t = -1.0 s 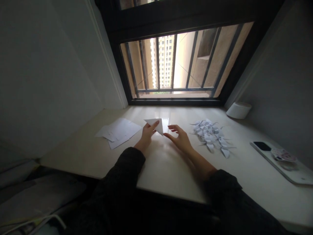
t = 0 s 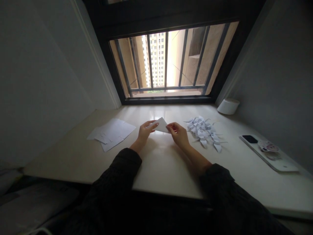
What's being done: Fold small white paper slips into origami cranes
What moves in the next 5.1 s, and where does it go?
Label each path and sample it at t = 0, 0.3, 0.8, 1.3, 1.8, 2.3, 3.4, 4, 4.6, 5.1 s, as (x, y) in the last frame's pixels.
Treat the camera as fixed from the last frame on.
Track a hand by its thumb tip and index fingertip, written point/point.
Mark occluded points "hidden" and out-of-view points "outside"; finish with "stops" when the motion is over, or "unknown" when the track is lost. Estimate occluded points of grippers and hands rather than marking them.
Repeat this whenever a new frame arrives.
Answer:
white paper slip: (161, 125) (162, 126) (162, 127) (162, 129) (162, 129) (161, 130) (161, 130) (161, 131) (162, 127) (167, 127)
right hand: (168, 127)/(167, 127) (169, 126)/(168, 127) (166, 127)/(167, 121) (167, 127)/(166, 123) (167, 127)/(166, 122) (166, 128)/(165, 123) (164, 129)/(164, 123) (165, 129)/(164, 124) (165, 128)/(173, 119) (164, 127)/(164, 130)

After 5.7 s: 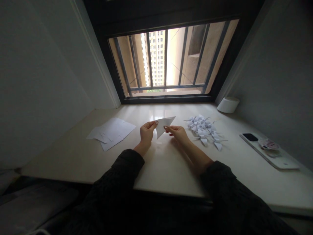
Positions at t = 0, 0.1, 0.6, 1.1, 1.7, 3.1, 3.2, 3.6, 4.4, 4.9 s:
white paper slip: (163, 125) (162, 124) (163, 124) (165, 122) (165, 123) (165, 119) (164, 118) (163, 119) (160, 123) (163, 121)
left hand: (158, 122)/(157, 122) (157, 122)/(157, 122) (158, 122)/(156, 117) (165, 126)/(165, 130) (165, 128)/(165, 130) (160, 124)/(154, 117) (162, 126)/(161, 124) (161, 126)/(162, 126) (147, 117)/(147, 119) (148, 116)/(148, 117)
right hand: (165, 126)/(165, 130) (165, 127)/(165, 130) (164, 127)/(166, 131) (166, 126)/(167, 129) (177, 119)/(176, 121) (168, 126)/(169, 131) (167, 126)/(167, 131) (164, 128)/(164, 133) (161, 131)/(162, 137) (165, 129)/(166, 134)

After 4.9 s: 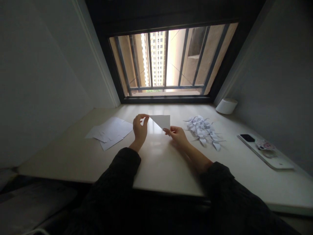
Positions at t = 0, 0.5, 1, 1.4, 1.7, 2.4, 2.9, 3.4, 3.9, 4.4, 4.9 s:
white paper slip: (163, 121) (161, 127) (160, 138) (160, 139) (163, 131) (159, 121) (162, 127) (164, 123) (162, 121) (162, 117) (164, 117)
left hand: (149, 116)/(148, 117) (159, 123)/(159, 120) (160, 126)/(160, 127) (160, 127)/(161, 125) (161, 127)/(157, 125) (152, 121)/(151, 126) (154, 124)/(154, 121) (155, 123)/(156, 120) (151, 120)/(152, 121) (152, 119)/(152, 118) (155, 120)/(153, 115)
right hand: (165, 129)/(166, 134) (162, 132)/(166, 135) (163, 130)/(162, 130) (163, 131)/(162, 128) (170, 123)/(170, 119) (184, 118)/(183, 114) (171, 128)/(169, 123) (173, 124)/(172, 121) (172, 124)/(172, 123) (174, 122)/(173, 122) (175, 120)/(174, 121)

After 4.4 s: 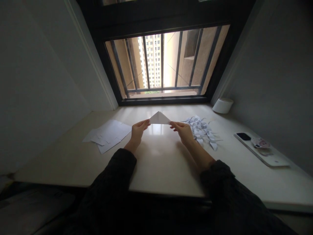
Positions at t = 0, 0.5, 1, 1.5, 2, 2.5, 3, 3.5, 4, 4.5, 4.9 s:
white paper slip: (159, 119) (161, 119) (156, 125) (154, 125) (158, 130) (161, 132) (161, 133) (161, 132) (161, 133) (160, 135) (159, 125)
left hand: (149, 121)/(149, 120) (152, 122)/(150, 117) (154, 123)/(153, 116) (151, 122)/(149, 119) (158, 126)/(158, 124) (160, 128)/(160, 125) (160, 128)/(160, 125) (160, 128)/(160, 125) (160, 129)/(160, 125) (161, 131)/(159, 129) (155, 123)/(151, 118)
right hand: (171, 123)/(170, 123) (172, 121)/(171, 122) (167, 126)/(166, 125) (165, 126)/(165, 126) (162, 129)/(162, 124) (163, 128)/(163, 123) (163, 129)/(162, 124) (163, 128)/(163, 123) (164, 129)/(162, 125) (162, 131)/(161, 128) (162, 128)/(166, 121)

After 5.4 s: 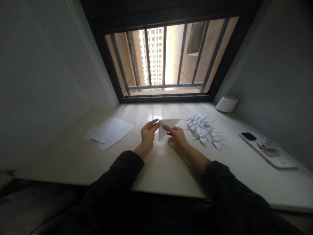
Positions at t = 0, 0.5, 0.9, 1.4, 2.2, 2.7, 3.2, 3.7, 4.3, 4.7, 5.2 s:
white paper slip: (166, 126) (160, 124) (160, 124) (163, 123) (164, 123) (164, 122) (159, 122) (161, 127) (165, 118) (164, 119) (162, 122)
left hand: (161, 124)/(158, 120) (156, 122)/(152, 117) (155, 122)/(151, 117) (162, 124)/(161, 122) (165, 129)/(164, 132) (165, 129)/(164, 132) (158, 127)/(157, 130) (159, 130)/(156, 132) (161, 125)/(161, 125) (161, 125)/(162, 125) (155, 121)/(156, 121)
right hand: (165, 125)/(163, 128) (163, 127)/(163, 132) (163, 128)/(163, 131) (165, 127)/(166, 131) (174, 119)/(174, 122) (174, 119)/(174, 122) (190, 112)/(184, 116) (166, 131)/(168, 132) (165, 126)/(165, 130) (162, 129)/(162, 131) (160, 132)/(161, 136)

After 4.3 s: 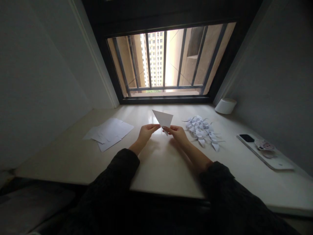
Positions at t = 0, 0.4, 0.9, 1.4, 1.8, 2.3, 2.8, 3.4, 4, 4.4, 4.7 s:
white paper slip: (164, 119) (163, 120) (161, 123) (161, 124) (160, 125) (159, 124) (160, 120) (161, 119) (160, 121) (163, 117) (164, 119)
left hand: (160, 126)/(160, 126) (160, 126)/(161, 126) (154, 122)/(155, 121) (149, 118)/(150, 118) (147, 118)/(148, 121) (144, 118)/(146, 121) (144, 118)/(147, 122) (160, 125)/(160, 126) (154, 121)/(155, 124) (158, 123)/(159, 125) (159, 124)/(159, 125)
right hand: (164, 127)/(164, 131) (161, 130)/(162, 132) (159, 133)/(160, 136) (159, 135)/(160, 138) (159, 135)/(160, 138) (158, 135)/(160, 138) (162, 129)/(161, 131) (164, 127)/(164, 130) (162, 129)/(163, 132) (167, 124)/(166, 126) (166, 126)/(165, 127)

